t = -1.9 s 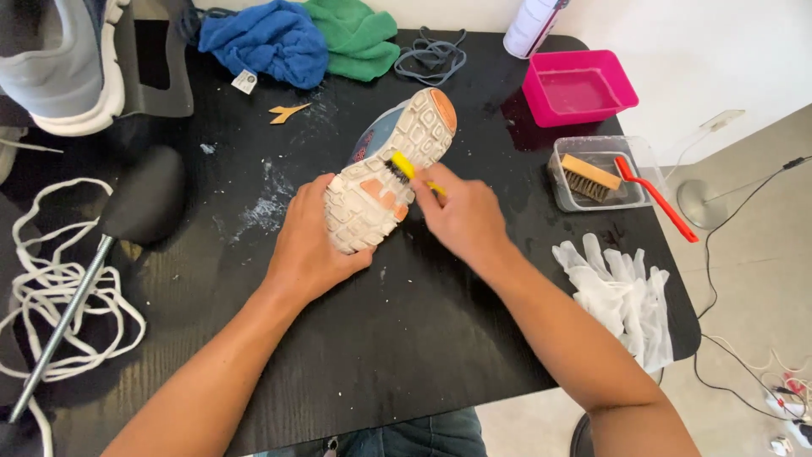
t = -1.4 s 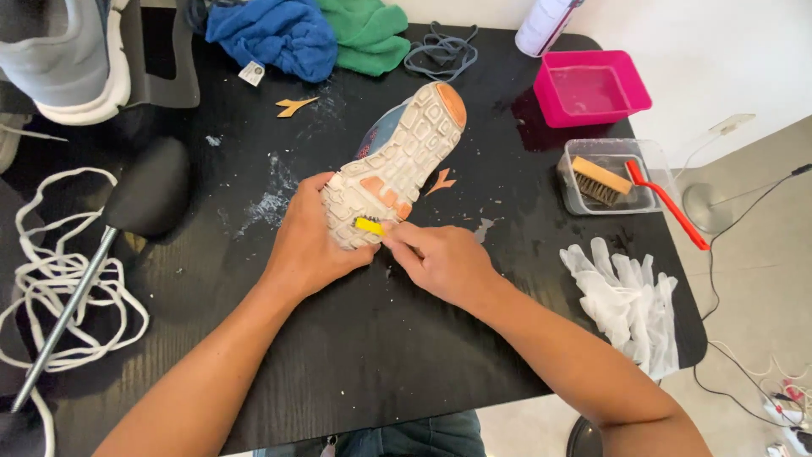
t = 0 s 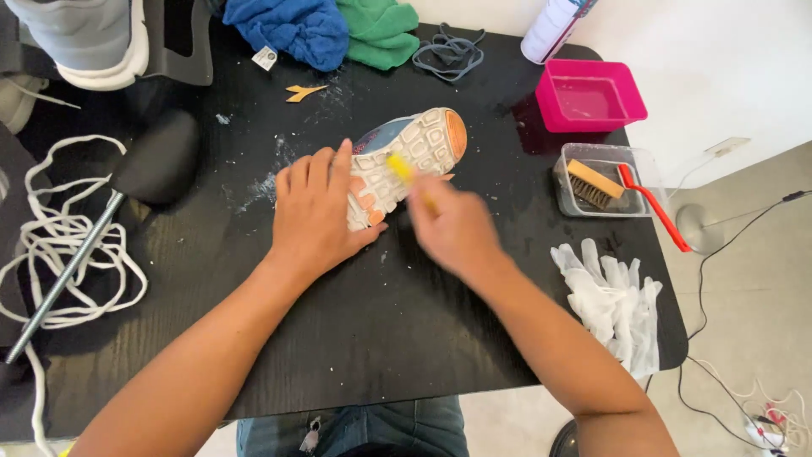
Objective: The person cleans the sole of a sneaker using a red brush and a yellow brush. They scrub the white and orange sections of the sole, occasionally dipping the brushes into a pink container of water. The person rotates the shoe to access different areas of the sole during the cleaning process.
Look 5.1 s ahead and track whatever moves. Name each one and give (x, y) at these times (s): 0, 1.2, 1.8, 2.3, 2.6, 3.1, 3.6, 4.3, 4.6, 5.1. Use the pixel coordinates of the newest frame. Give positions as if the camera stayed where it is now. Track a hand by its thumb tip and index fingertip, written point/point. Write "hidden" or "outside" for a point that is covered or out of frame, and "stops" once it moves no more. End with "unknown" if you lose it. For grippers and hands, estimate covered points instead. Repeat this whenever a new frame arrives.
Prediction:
sneaker with white and orange sole: (381, 171) (386, 180) (368, 200) (411, 196) (410, 199) (412, 197) (416, 194) (399, 143) (395, 124) (408, 147)
yellow brush: (412, 182) (480, 175) (649, 169) (657, 158) (647, 183) (631, 206) stops
red brush: (653, 204) (653, 204) (653, 204) (653, 204) (653, 204) (653, 204) (730, 162) (677, 113) (629, 91) (600, 104)
left hand: (375, 222)/(344, 145) (368, 237)/(355, 168) (365, 240)/(379, 176) (374, 218)/(426, 181) (358, 240)/(419, 175) (414, 268)/(414, 181) (421, 301)/(416, 174) (395, 225)/(333, 152) (399, 186)/(318, 119) (402, 218)/(364, 134)
right hand: (414, 197)/(414, 195) (470, 174)/(472, 175) (644, 189)/(656, 169) (641, 181)/(656, 160) (637, 199)/(653, 186) (671, 184)/(691, 184) (707, 181)/(699, 182) (636, 142)/(633, 139) (607, 113)/(609, 112) (599, 117)/(601, 116)

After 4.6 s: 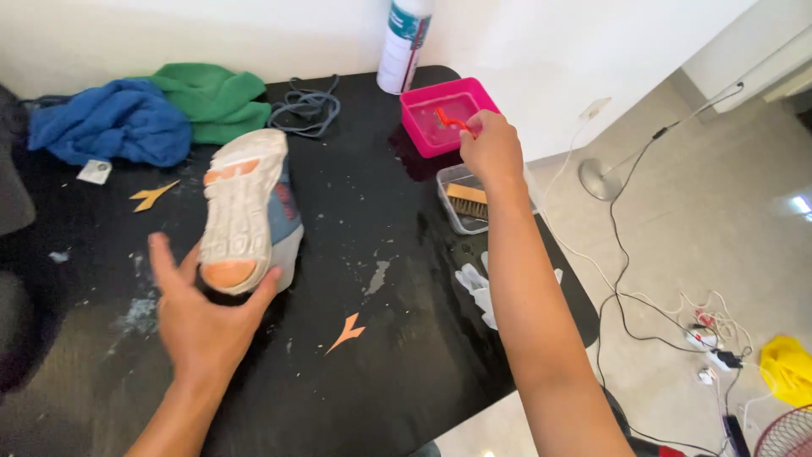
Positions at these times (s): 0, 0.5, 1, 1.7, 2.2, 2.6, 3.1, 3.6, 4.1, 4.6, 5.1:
sneaker with white and orange sole: (250, 212) (269, 233) (250, 235) (245, 235) (235, 232) (244, 212) (260, 180) (265, 181) (278, 181) (279, 186) (302, 191)
red brush: (462, 126) (445, 137) (278, 262) (188, 362) (176, 374) (147, 347) (167, 261) (159, 269) (147, 250) (175, 273) (152, 247)
left hand: (273, 275)/(157, 235) (289, 305)/(215, 237) (264, 300)/(207, 238) (271, 301)/(203, 235) (265, 288)/(197, 237) (266, 269)/(209, 212) (268, 237)/(227, 174) (275, 234)/(237, 178) (283, 235)/(250, 183) (288, 232)/(253, 188) (309, 249)/(276, 197)
right hand: (466, 132)/(468, 129) (462, 134)/(465, 131) (342, 249)/(330, 239) (253, 333)/(240, 331) (254, 354)/(254, 337) (243, 317)/(245, 301) (242, 272)/(235, 255) (247, 277)/(243, 257) (242, 262)/(234, 239) (268, 285)/(257, 259) (256, 261)/(247, 240)

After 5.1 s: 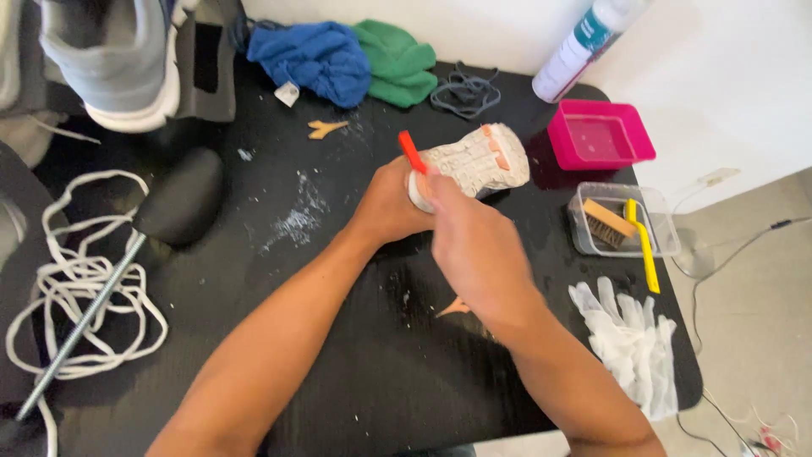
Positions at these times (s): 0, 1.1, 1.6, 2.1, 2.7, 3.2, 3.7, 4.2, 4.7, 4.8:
sneaker with white and orange sole: (469, 165) (462, 169) (468, 172) (470, 172) (455, 153) (459, 156) (453, 156) stops
red brush: (417, 161) (545, 153) (476, 119) (487, 111) (489, 157) (434, 169) (423, 168) (437, 195) (432, 168) (429, 165)
left hand: (457, 219)/(441, 164) (441, 224)/(445, 154) (446, 230)/(456, 143) (448, 229)/(445, 130) (444, 202)/(421, 134) (445, 215)/(428, 152) (442, 206)/(423, 156) (443, 201)/(421, 155) stops
right hand: (437, 210)/(432, 189) (554, 183)/(550, 192) (415, 194)/(476, 161) (434, 175)/(477, 164) (502, 188)/(494, 166) (456, 206)/(447, 189) (443, 205)/(438, 195) (460, 223)/(449, 215) (449, 201)/(445, 187) (446, 202)/(442, 189)

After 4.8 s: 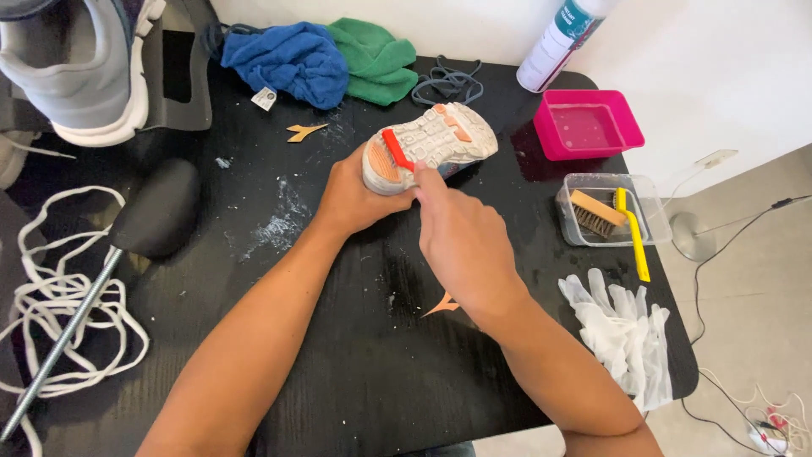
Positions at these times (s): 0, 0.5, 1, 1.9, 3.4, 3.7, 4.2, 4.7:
red brush: (403, 161) (406, 172) (401, 161) (407, 179) (399, 184) (393, 178) (396, 169) (405, 194)
left hand: (420, 191)/(398, 145) (422, 195)/(400, 150) (423, 200)/(403, 158) (429, 201)/(405, 155) (431, 197)/(404, 157) (430, 196)/(405, 157) (433, 210)/(409, 155) (425, 199)/(398, 152)
right hand: (423, 198)/(420, 185) (426, 207)/(422, 196) (421, 195)/(418, 186) (429, 213)/(422, 196) (416, 222)/(416, 210) (414, 218)/(410, 210) (421, 204)/(417, 196) (437, 226)/(416, 207)

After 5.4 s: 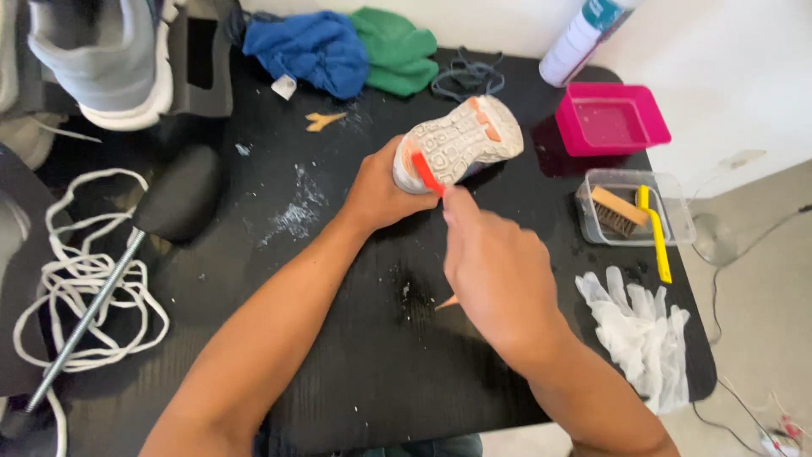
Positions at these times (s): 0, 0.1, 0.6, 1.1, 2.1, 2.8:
red brush: (434, 184) (425, 164) (441, 190) (425, 153) (422, 153) (419, 169)
right hand: (452, 221)/(449, 211) (443, 204)/(444, 201) (463, 223)/(455, 230) (447, 195)/(445, 199) (446, 199)/(439, 195) (445, 225)/(436, 196)

